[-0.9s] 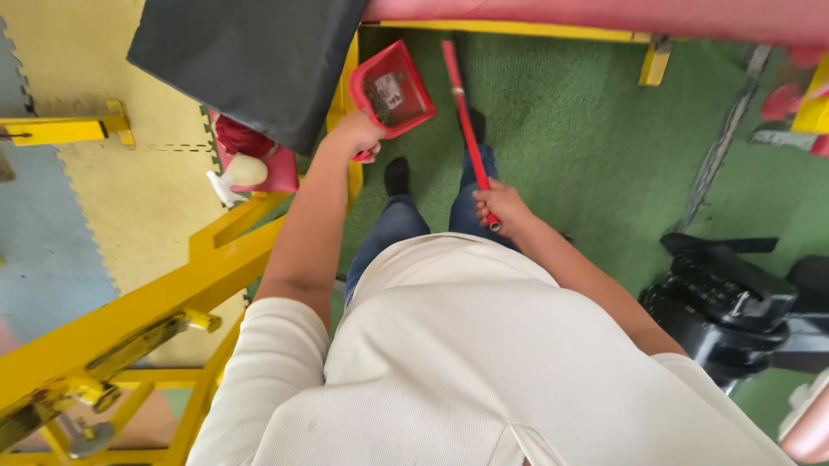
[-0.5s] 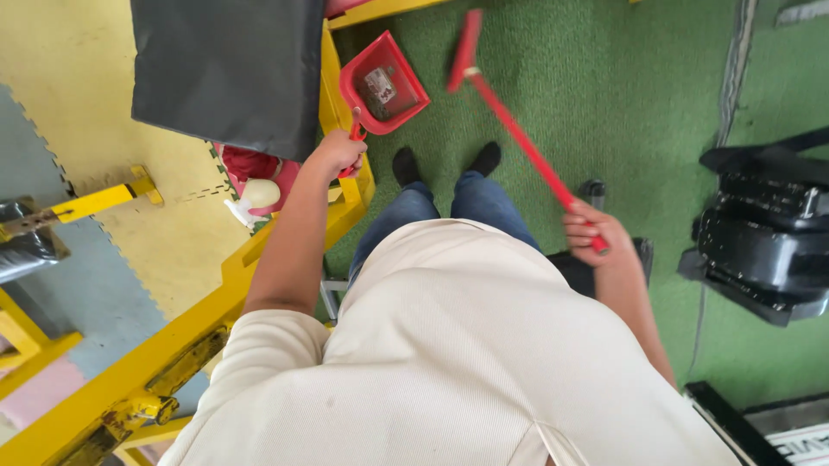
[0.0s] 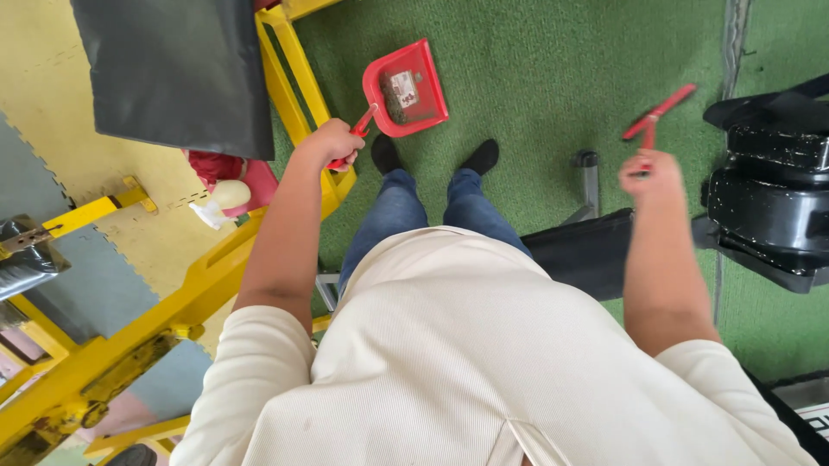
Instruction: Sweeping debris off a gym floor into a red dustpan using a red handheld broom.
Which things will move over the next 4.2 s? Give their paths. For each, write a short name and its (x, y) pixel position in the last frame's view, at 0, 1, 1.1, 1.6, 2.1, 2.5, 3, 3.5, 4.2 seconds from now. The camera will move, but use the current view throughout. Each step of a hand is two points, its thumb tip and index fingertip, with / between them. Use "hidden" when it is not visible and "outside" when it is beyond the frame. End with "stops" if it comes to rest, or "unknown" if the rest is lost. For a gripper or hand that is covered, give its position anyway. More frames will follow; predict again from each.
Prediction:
red long-handled dustpan: (405, 89) (447, 106) (452, 107) (518, 104) (672, 61) outside outside outside hidden
red broom: (649, 137) (733, 149) (710, 153) (595, 159) (752, 139) outside outside outside outside
left hand: (361, 145)/(354, 151) (393, 160)/(384, 165) (396, 160)/(387, 164) (453, 144)/(443, 145) (597, 117)/(585, 122) (781, 57)/(766, 64) outside outside outside
right hand: (632, 150)/(638, 156) (707, 169)/(711, 173) (687, 164)/(691, 169) (627, 215)/(623, 207) (699, 246)/(728, 216) outside outside outside outside

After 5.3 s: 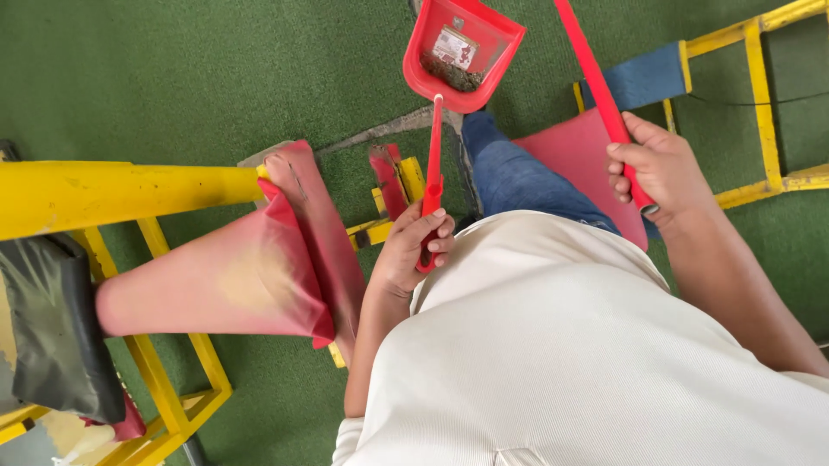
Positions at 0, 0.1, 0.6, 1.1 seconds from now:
red long-handled dustpan: (460, 50) (458, 20) outside outside
red broom: (591, 71) (597, 45) outside outside
left hand: (439, 209)/(443, 200) (439, 185)/(444, 176) outside outside
right hand: (613, 147)/(605, 119) (617, 107)/(609, 79) outside outside

